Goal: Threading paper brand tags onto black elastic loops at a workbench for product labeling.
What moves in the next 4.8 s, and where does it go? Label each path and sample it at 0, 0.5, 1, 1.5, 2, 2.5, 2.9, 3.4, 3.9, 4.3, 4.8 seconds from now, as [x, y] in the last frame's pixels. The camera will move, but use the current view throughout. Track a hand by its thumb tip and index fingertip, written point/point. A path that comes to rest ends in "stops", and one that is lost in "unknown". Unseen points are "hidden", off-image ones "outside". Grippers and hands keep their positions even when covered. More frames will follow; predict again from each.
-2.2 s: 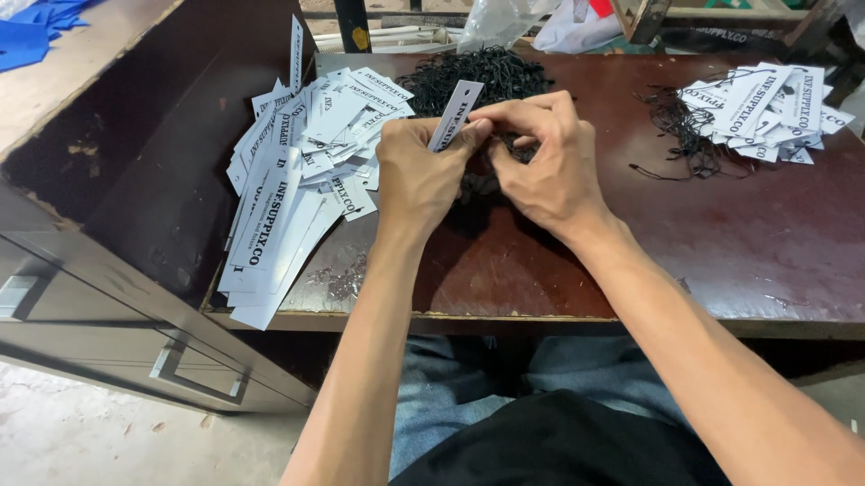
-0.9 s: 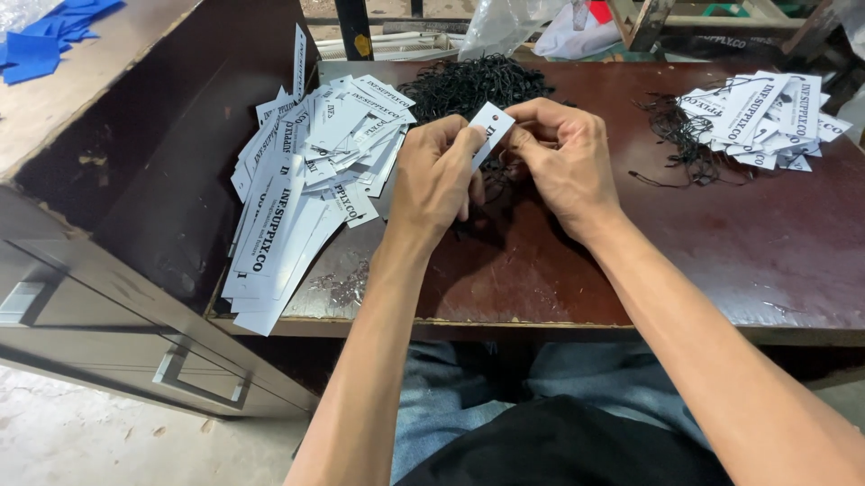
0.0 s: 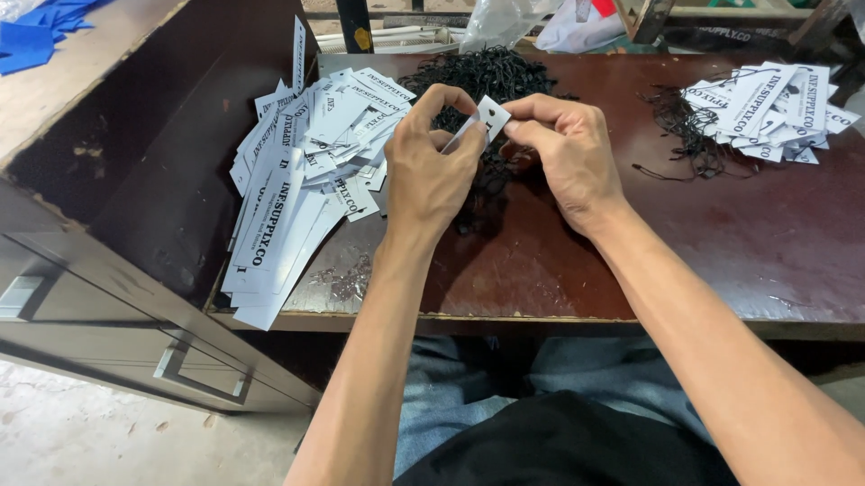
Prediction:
white paper brand tag: [474, 135] [480, 146] [481, 183] [513, 186] [518, 179] [515, 163] [506, 149] [494, 132] [496, 120] [494, 123] [516, 84]
black elastic loop: [503, 124] [491, 128] [493, 128] [488, 132] [481, 134] [482, 135] [475, 132] [443, 117] [435, 104] [438, 96] [452, 85]
left hand: [478, 129]/[476, 125] [474, 133]/[478, 123] [483, 122]/[491, 109] [485, 131]/[492, 131] [481, 131]/[489, 130] [481, 133]/[486, 126] [471, 128]/[475, 121] [442, 117]/[450, 108] [421, 103]/[420, 94] [429, 99]/[431, 97] [409, 89]/[417, 92]
right hand: [505, 127]/[484, 120] [491, 130]/[483, 124] [491, 128]/[477, 134] [493, 121]/[484, 148] [488, 130]/[476, 145] [494, 137]/[496, 97] [488, 144]/[491, 100] [491, 139]/[502, 97] [524, 131]/[523, 95] [521, 144]/[519, 112] [538, 117]/[547, 93]

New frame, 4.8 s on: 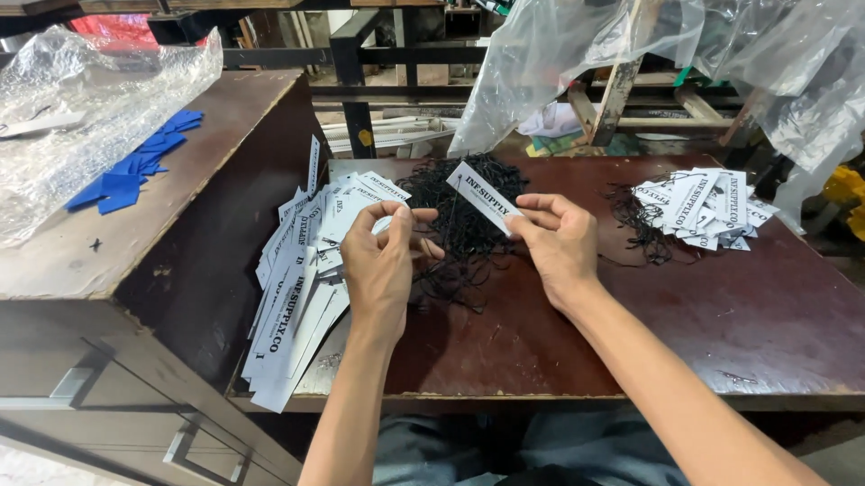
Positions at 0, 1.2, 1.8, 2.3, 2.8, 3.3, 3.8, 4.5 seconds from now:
white paper brand tag: [487, 198] hidden [703, 199] stops
white paper brand tag: hidden hidden hidden hidden [369, 208] [408, 163] [457, 206] [473, 232]
left hand: [402, 210]/[408, 210] [454, 247]/[453, 247] [432, 235]/[435, 231] [389, 229]/[383, 215] [380, 232]/[376, 242] [394, 180]/[396, 179] [462, 228]/[450, 219] [484, 244]/[489, 206]
right hand: [507, 221]/[513, 201] [648, 169]/[661, 167] [471, 227]/[491, 227] [465, 238]/[486, 247] [469, 248]/[477, 243] [483, 226]/[484, 233] [485, 227]/[480, 225] [480, 222]/[481, 201]

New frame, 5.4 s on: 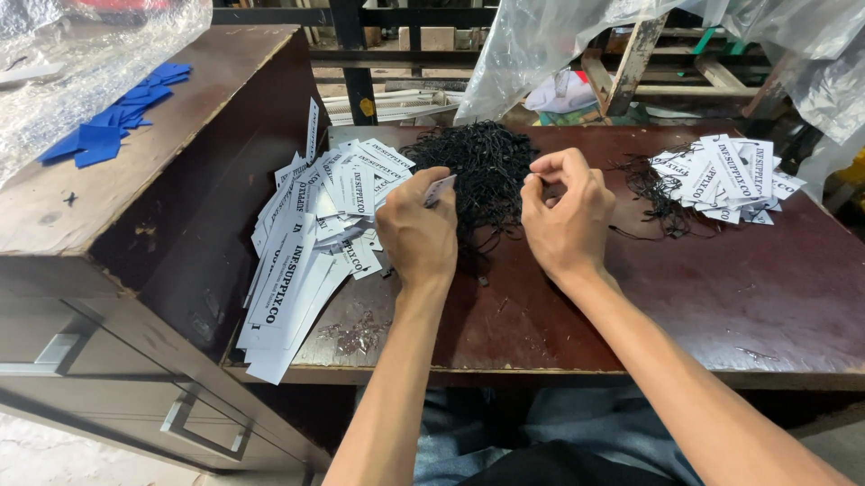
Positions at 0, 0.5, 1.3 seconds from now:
white paper brand tag: [438, 190] [405, 190] [492, 204]
black elastic loop: [527, 181] [546, 171] [498, 196]
left hand: [442, 186]/[445, 172] [418, 179]/[414, 169] [487, 182]/[494, 183]
right hand: [534, 181]/[538, 177] [559, 174]/[556, 172] [502, 187]/[484, 186]

